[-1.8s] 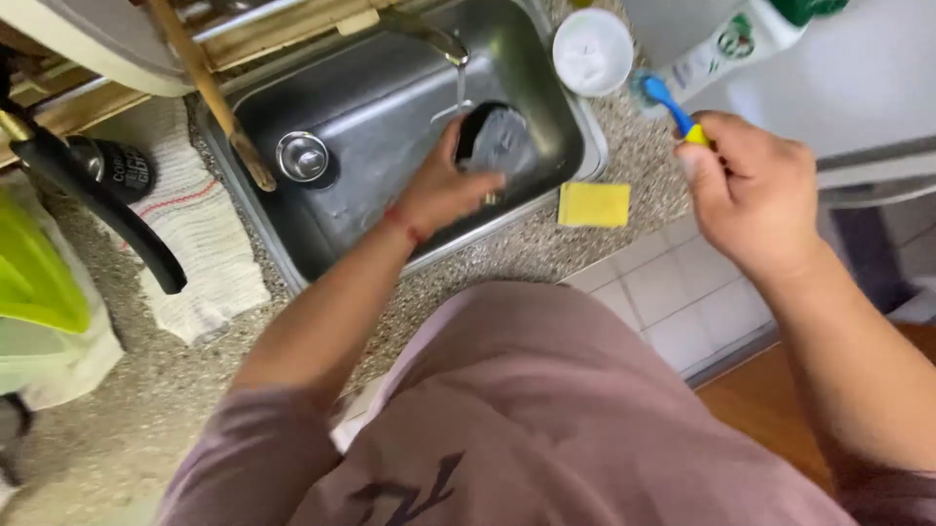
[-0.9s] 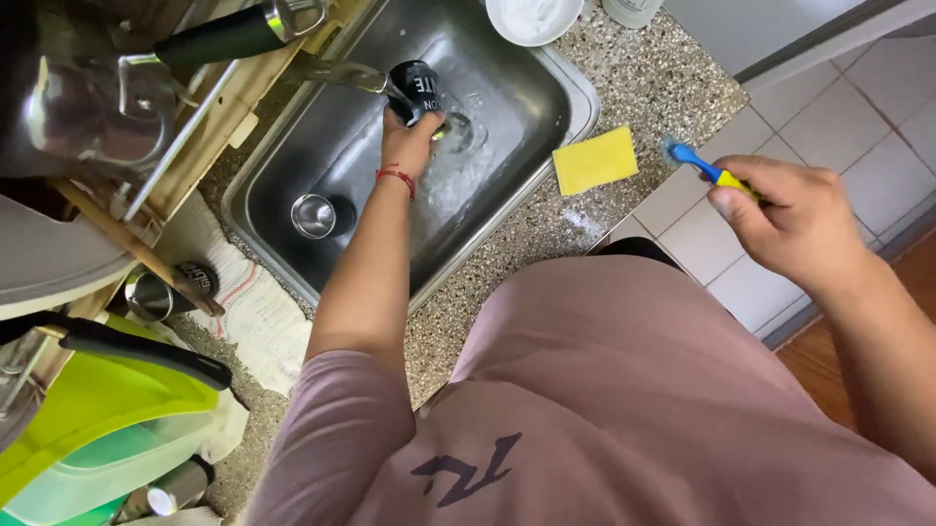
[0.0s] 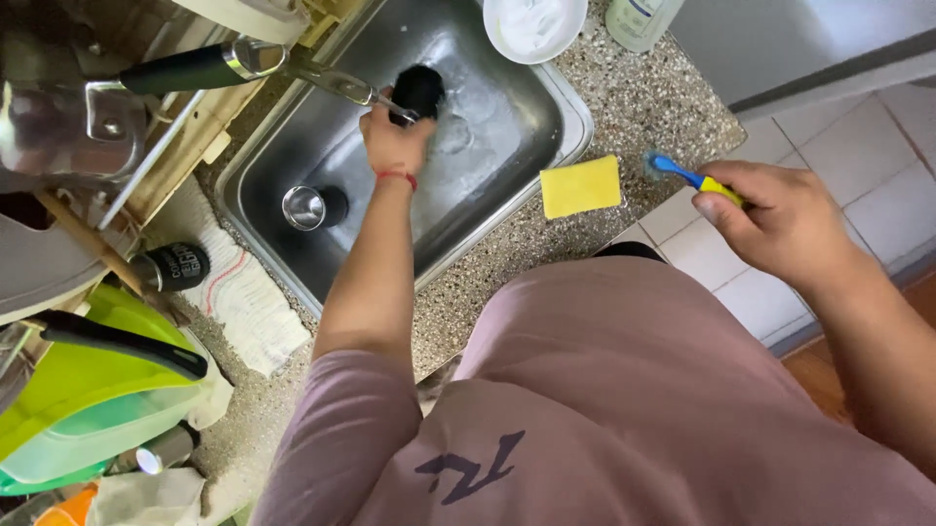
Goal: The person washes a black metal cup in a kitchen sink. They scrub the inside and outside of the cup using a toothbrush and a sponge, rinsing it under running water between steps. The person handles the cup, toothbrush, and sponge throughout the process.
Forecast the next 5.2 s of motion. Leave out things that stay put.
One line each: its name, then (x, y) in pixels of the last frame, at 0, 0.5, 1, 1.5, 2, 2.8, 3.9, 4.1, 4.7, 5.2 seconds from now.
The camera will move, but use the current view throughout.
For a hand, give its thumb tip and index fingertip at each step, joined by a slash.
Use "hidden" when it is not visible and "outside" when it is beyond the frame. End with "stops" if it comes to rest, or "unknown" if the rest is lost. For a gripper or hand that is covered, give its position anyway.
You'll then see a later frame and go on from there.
black metal cup with white lettering: (417, 95) (413, 103) (417, 108) (414, 123) (407, 130) (397, 130) (407, 78) (401, 64) (409, 102) (416, 131)
blue and yellow toothbrush: (699, 181) (706, 139) (732, 130) (760, 118) (781, 109) (795, 105) (713, 161) (690, 201) (664, 261) (654, 260)
left hand: (426, 118)/(391, 90) (427, 130)/(399, 102) (392, 121)/(376, 113) (384, 143)/(406, 141) (385, 155)/(415, 143) (383, 154)/(413, 140) (399, 84)/(414, 87) (396, 61)/(419, 78) (377, 98)/(417, 94) (381, 117)/(417, 129)
right hand: (702, 197)/(702, 189) (716, 158)/(706, 136) (749, 145)/(736, 132) (777, 132)/(764, 121) (798, 125)/(781, 109) (813, 119)/(796, 106) (723, 179)/(718, 167) (695, 219)/(692, 203) (666, 278)/(668, 266) (656, 278)/(660, 273)

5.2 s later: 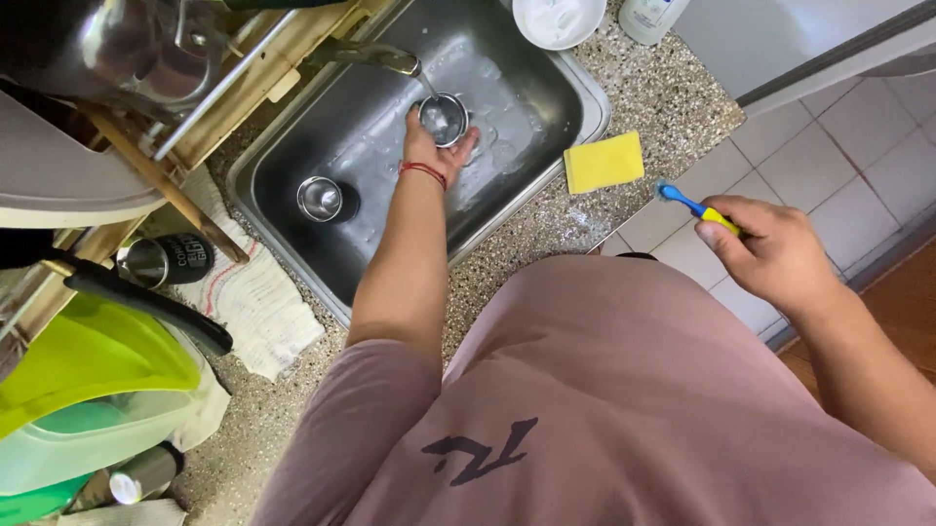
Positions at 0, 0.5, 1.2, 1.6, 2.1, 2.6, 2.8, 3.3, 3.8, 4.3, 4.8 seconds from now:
black metal cup with white lettering: (443, 120) (391, 109) (368, 142) (406, 154) (426, 168) (445, 160) (448, 158) (441, 148) (435, 155) (441, 161) (443, 161)
blue and yellow toothbrush: (701, 210) (693, 205) (623, 190) (508, 184) (476, 196) (494, 192) (502, 177) (536, 161) (534, 136) (525, 130) (536, 171)
left hand: (413, 103)/(441, 120) (418, 119)/(396, 124) (369, 168)/(379, 148) (371, 180)/(428, 157) (365, 139)/(454, 116) (387, 123)/(491, 129) (388, 119)/(494, 120) (389, 97)/(482, 93) (384, 111)/(478, 97) (393, 110)/(441, 87) (402, 94)/(459, 97)
right hand: (705, 226)/(705, 223) (696, 220)/(697, 216) (621, 200)/(616, 185) (518, 187)/(515, 180) (482, 190)/(497, 188) (501, 205)/(521, 198) (545, 159)/(548, 191) (554, 167)/(568, 185) (550, 140)/(570, 157) (528, 145)/(560, 151) (545, 177)/(559, 189)

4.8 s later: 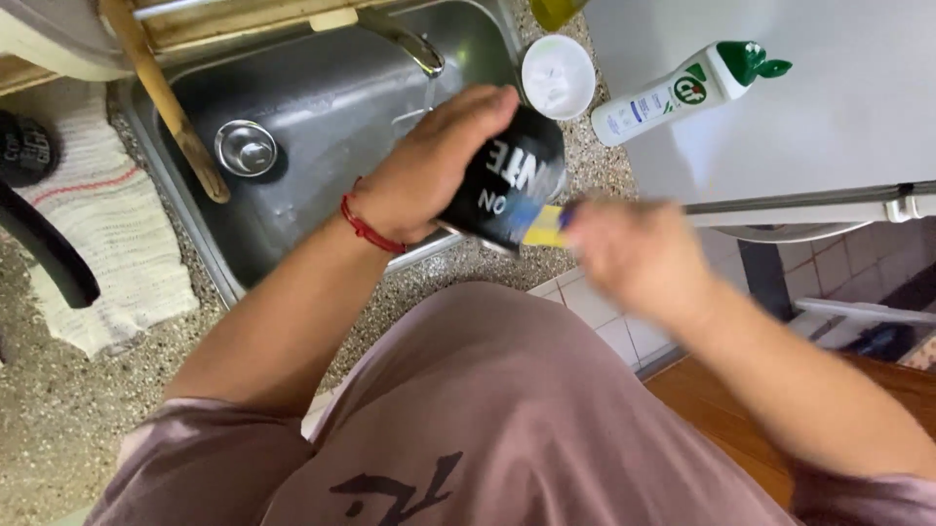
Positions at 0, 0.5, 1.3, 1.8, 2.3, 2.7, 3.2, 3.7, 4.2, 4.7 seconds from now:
black metal cup with white lettering: (505, 178) (509, 187) (502, 182) (501, 185) (500, 187) (503, 184) (503, 185) (485, 185) (490, 195) (501, 201)
blue and yellow toothbrush: (565, 218) (568, 206) (564, 198) (547, 207) (557, 194) (553, 182) (549, 187) (569, 185) (550, 252) (549, 267)
left hand: (514, 102)/(532, 126) (533, 122)/(537, 141) (527, 117)/(522, 136) (528, 133)/(519, 145) (521, 126)/(520, 137) (515, 116)/(511, 136) (515, 112)/(521, 132) (469, 90)/(548, 147) (452, 113)/(568, 157) (422, 99)/(578, 170)
right hand: (574, 227)/(578, 241) (593, 206)/(582, 224) (574, 216)/(585, 228) (550, 220)/(576, 225) (563, 205)/(590, 216) (566, 197)/(594, 212) (563, 204)/(589, 222) (597, 197)/(601, 236) (565, 271)/(574, 270) (565, 280)/(584, 278)

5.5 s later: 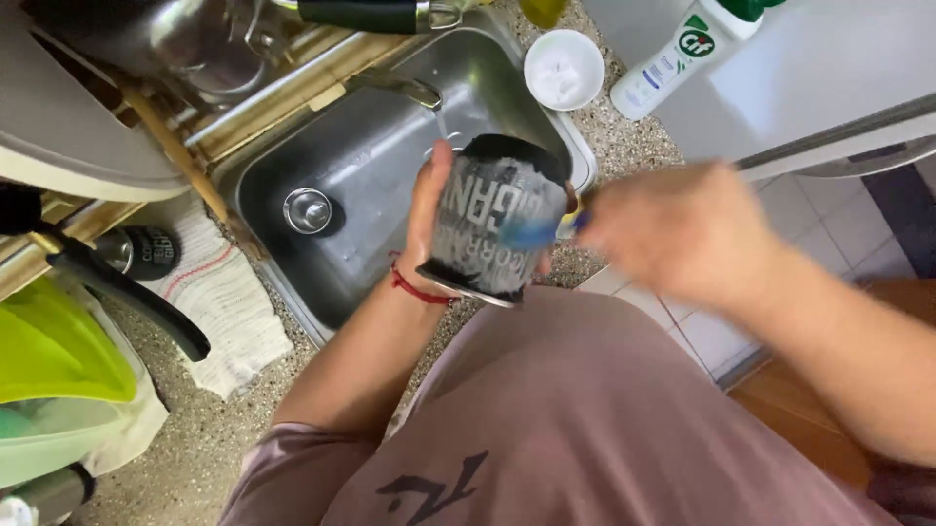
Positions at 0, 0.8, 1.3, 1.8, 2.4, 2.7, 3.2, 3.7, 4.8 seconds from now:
black metal cup with white lettering: (496, 219) (501, 231) (494, 213) (501, 208) (506, 207) (494, 232) (485, 234) (497, 232) (507, 182)
blue and yellow toothbrush: (566, 225) (589, 248) (571, 242) (572, 233) (551, 245) (560, 263) (557, 270) (570, 268) (582, 187)
left hand: (442, 145)/(553, 175) (472, 173)/(523, 171) (472, 154)/(499, 150) (499, 157)/(502, 152) (523, 163)/(510, 147) (472, 161)/(528, 169) (447, 145)/(539, 172) (459, 145)/(537, 162) (491, 193)/(505, 107)
right hand: (604, 210)/(615, 253) (599, 261)/(633, 262) (578, 254)/(609, 250) (583, 243)/(624, 254) (559, 256)/(607, 249) (566, 279)/(607, 277) (570, 290)/(610, 283) (582, 282)/(608, 267) (592, 198)/(605, 198)

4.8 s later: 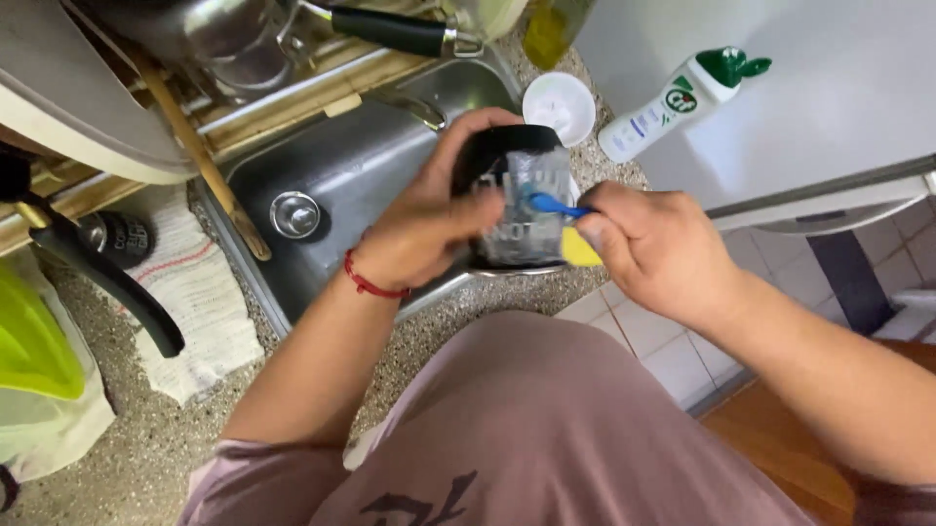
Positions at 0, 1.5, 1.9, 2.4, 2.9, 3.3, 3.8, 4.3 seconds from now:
black metal cup with white lettering: (515, 199) (458, 162) (446, 161) (441, 156) (442, 162) (439, 185) (443, 152) (444, 161)
blue and yellow toothbrush: (576, 212) (658, 250) (660, 286) (663, 279) (665, 272) (657, 264) (659, 249) (642, 244)
left hand: (502, 207)/(516, 130) (464, 152)/(451, 143) (441, 155)/(442, 155) (438, 150)/(436, 150) (426, 141)/(441, 150) (427, 159)/(433, 169) (457, 175)/(423, 136) (446, 182)/(422, 158)
right hand: (586, 223)/(596, 225) (667, 261)/(671, 281) (668, 294)/(665, 302) (671, 286)/(668, 293) (675, 280)/(673, 285) (668, 270)/(667, 277) (659, 263)/(661, 257) (646, 258)/(640, 243)

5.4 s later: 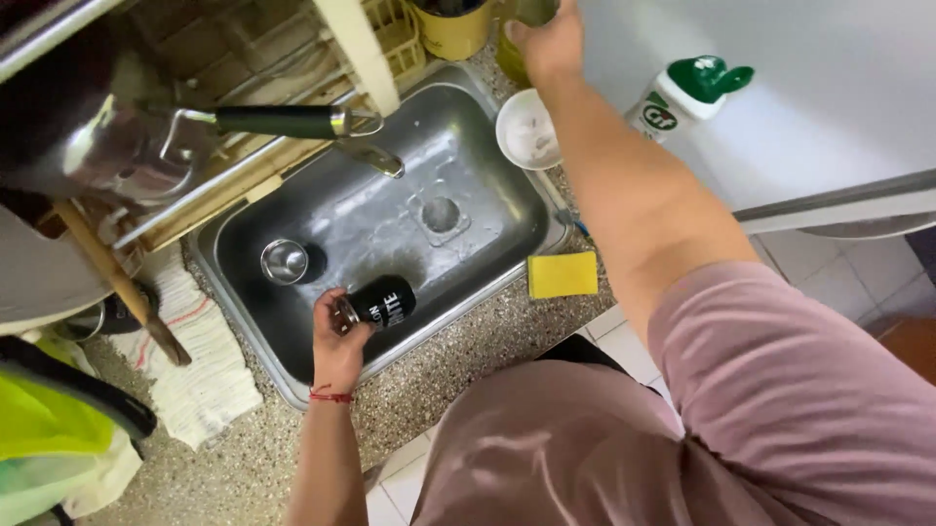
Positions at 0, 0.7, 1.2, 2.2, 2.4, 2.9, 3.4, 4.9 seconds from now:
black metal cup with white lettering: (376, 305) (384, 304) (389, 307) (398, 299) (392, 304) (419, 301) (413, 309) (440, 223)
yellow and green sponge: (563, 275) (563, 275) (563, 275) (563, 275) (563, 275) (550, 270) (547, 268) (424, 287)
clear bottle of yellow dish soap: (524, 37) (697, 270) (661, 278) (654, 191) stops
left hand: (367, 327)/(346, 293) (377, 323)/(359, 282) (381, 324)/(366, 282) (389, 316)/(366, 277) (370, 314)/(358, 279) (380, 312)/(404, 299) (382, 317)/(395, 308) (456, 306)/(419, 234)
right hand: (510, 23)/outside (715, 290)/(666, 268) (653, 290)/(622, 269) (638, 200)/(681, 168) (635, 227)/(686, 185) (540, 282)/(538, 250) (546, 296)/(536, 265) (398, 351)/(402, 260)

